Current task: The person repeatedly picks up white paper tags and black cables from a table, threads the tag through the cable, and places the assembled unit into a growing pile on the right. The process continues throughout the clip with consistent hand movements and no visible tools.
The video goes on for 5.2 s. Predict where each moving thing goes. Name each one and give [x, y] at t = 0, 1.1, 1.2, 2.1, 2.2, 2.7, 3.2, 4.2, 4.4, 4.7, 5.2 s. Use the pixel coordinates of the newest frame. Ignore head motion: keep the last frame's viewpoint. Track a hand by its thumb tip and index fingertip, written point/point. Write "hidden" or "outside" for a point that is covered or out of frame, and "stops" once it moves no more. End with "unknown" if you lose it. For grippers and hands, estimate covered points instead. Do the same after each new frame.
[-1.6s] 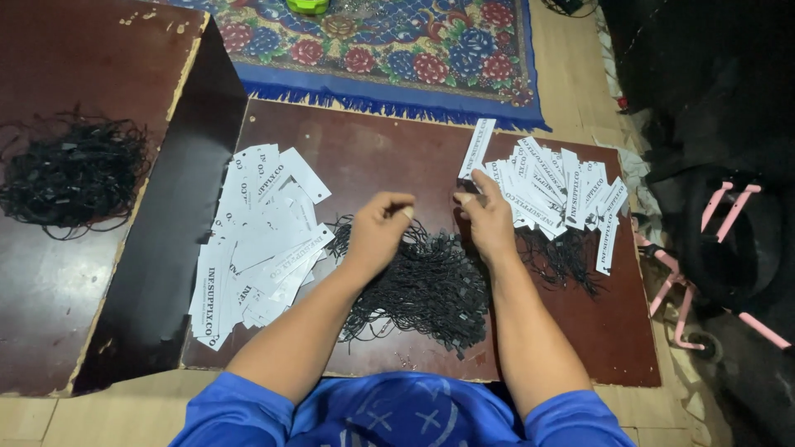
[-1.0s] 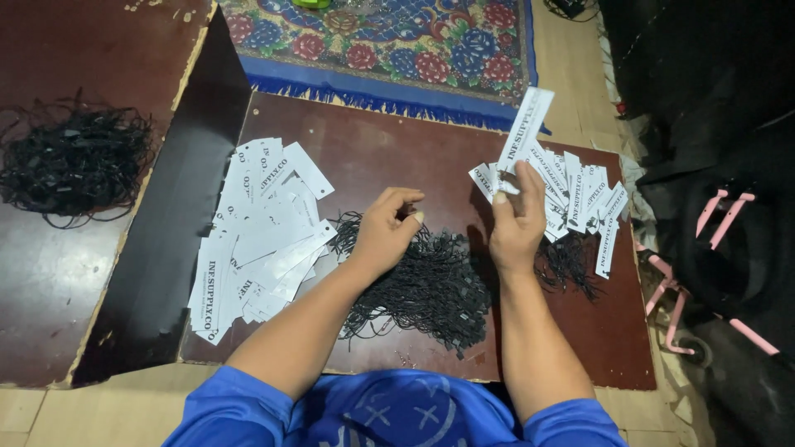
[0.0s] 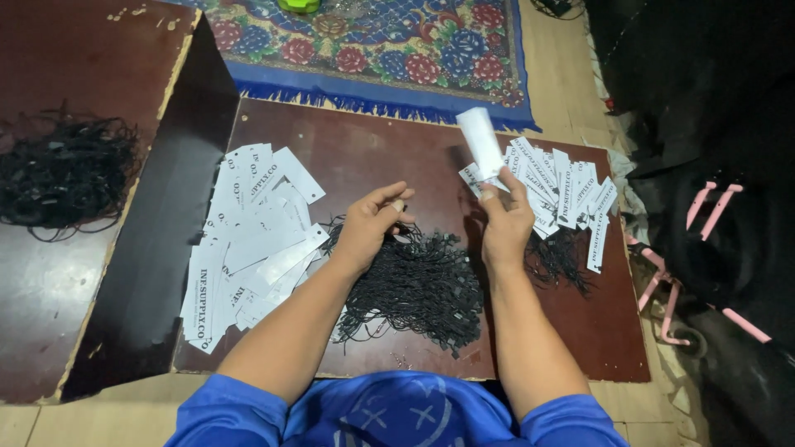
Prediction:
white paper tag with black cord: [481, 142] [446, 164] [446, 164] [446, 164] [446, 164] [446, 164] [446, 164] [417, 182] [417, 181] [414, 178] [389, 186]
left hand: [400, 206]/[404, 184] [389, 202]/[394, 184] [389, 202]/[396, 185] [396, 209]/[404, 199] [395, 207]/[402, 196] [400, 214]/[406, 203] [405, 219]/[410, 207] [411, 223]/[414, 209] [409, 221]/[413, 207] [419, 215]/[399, 170] [403, 200]/[404, 205]
right hand: [481, 197]/[501, 172] [479, 211]/[475, 201] [470, 226]/[456, 223] [492, 204]/[486, 196] [500, 202]/[496, 194] [469, 225]/[471, 225] [465, 200]/[467, 190] [442, 193]/[452, 186] [430, 203]/[445, 190] [420, 208]/[430, 206] [418, 228]/[413, 214]

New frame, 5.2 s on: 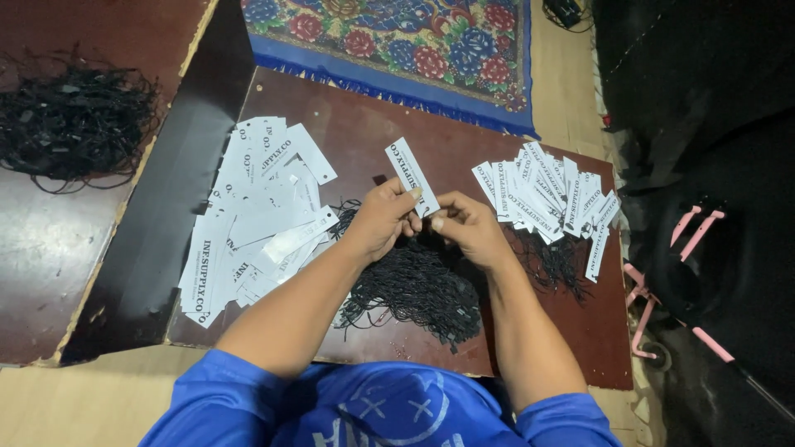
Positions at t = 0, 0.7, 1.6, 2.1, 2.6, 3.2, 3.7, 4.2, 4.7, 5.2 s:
white paper tag with black cord: [411, 176] [402, 172] [455, 205] [537, 229] [600, 267] [600, 254] stops
left hand: [420, 192]/[421, 198] [413, 183]/[414, 190] [436, 220]/[435, 227] [444, 245]/[449, 240] [454, 261]/[464, 252] [436, 221]/[440, 217] [433, 216]/[438, 212] stops
right hand: [432, 222]/[429, 207] [447, 205]/[446, 209] [440, 211]/[440, 200] [517, 231]/[551, 210] [592, 273]/[638, 260] [586, 266]/[607, 251] [518, 284]/[505, 278] [532, 297]/[518, 293] [541, 296]/[550, 298] [533, 278]/[551, 264]

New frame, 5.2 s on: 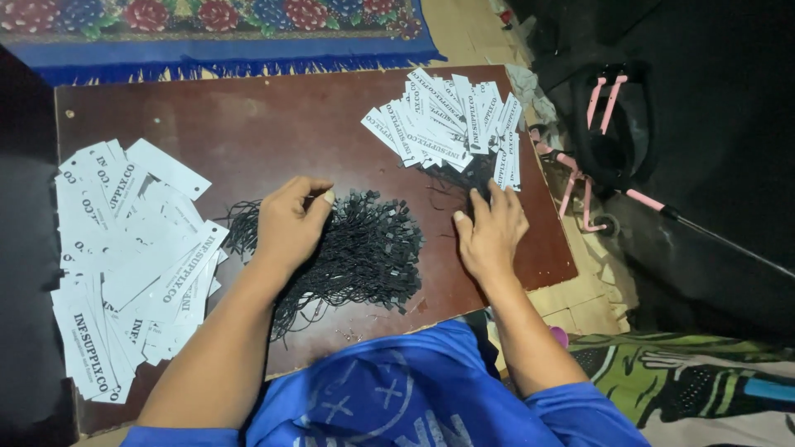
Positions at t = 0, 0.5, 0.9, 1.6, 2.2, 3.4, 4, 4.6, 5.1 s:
left hand: [326, 194]/[331, 186] [326, 194]/[330, 186] [330, 194]/[333, 185] [328, 198]/[333, 190] [310, 187]/[314, 180] [323, 207]/[323, 203] [338, 213]/[335, 204] [358, 218]/[350, 198] [343, 203]/[335, 180]
right hand: [460, 214]/[473, 193] [466, 228]/[468, 209] [470, 248]/[475, 228] [448, 238]/[454, 210] [372, 193]/[362, 184] [361, 197]/[370, 194] [359, 197]/[367, 197] [358, 195]/[354, 193] [369, 184]/[365, 180]

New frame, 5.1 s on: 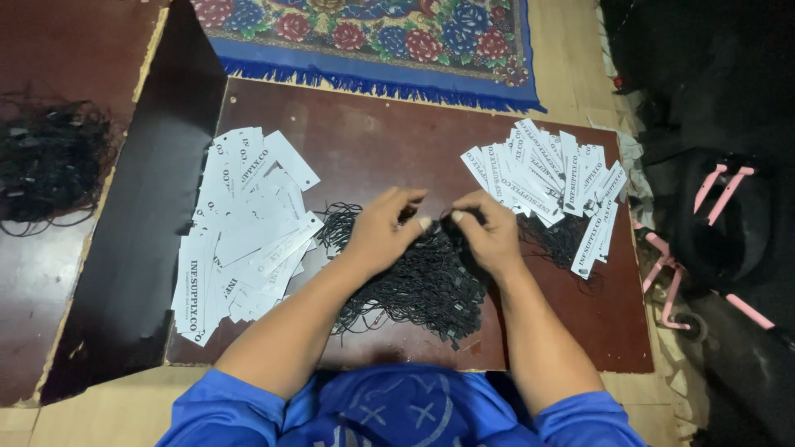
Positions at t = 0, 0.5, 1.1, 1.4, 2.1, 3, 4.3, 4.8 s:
black tag cord: [442, 217] [436, 218] [437, 226] [437, 228] [434, 204] [426, 204] [433, 218] [428, 221]
left hand: [427, 223]/[426, 201] [420, 228]/[421, 231] [429, 232]/[444, 222] [430, 237]/[440, 229] [411, 209]/[418, 202] [398, 198]/[401, 193] [426, 223]/[435, 206] [427, 222]/[415, 227]
right hand: [454, 212]/[452, 207] [449, 217]/[448, 215] [435, 227]/[428, 213] [437, 228]/[436, 228] [454, 208]/[451, 192] [452, 205]/[448, 214] [426, 228]/[430, 231] [428, 227]/[430, 230]

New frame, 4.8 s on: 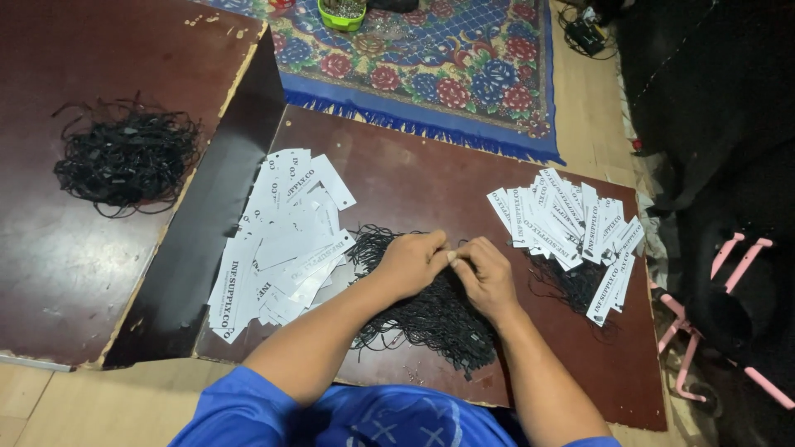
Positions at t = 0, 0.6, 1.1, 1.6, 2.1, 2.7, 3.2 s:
left hand: [450, 252]/[439, 256] [418, 208]/[414, 212] [325, 197]/[313, 192] [307, 196]/[286, 182] [345, 226]/[336, 216] [339, 239]/[337, 221] [337, 237]/[334, 226]

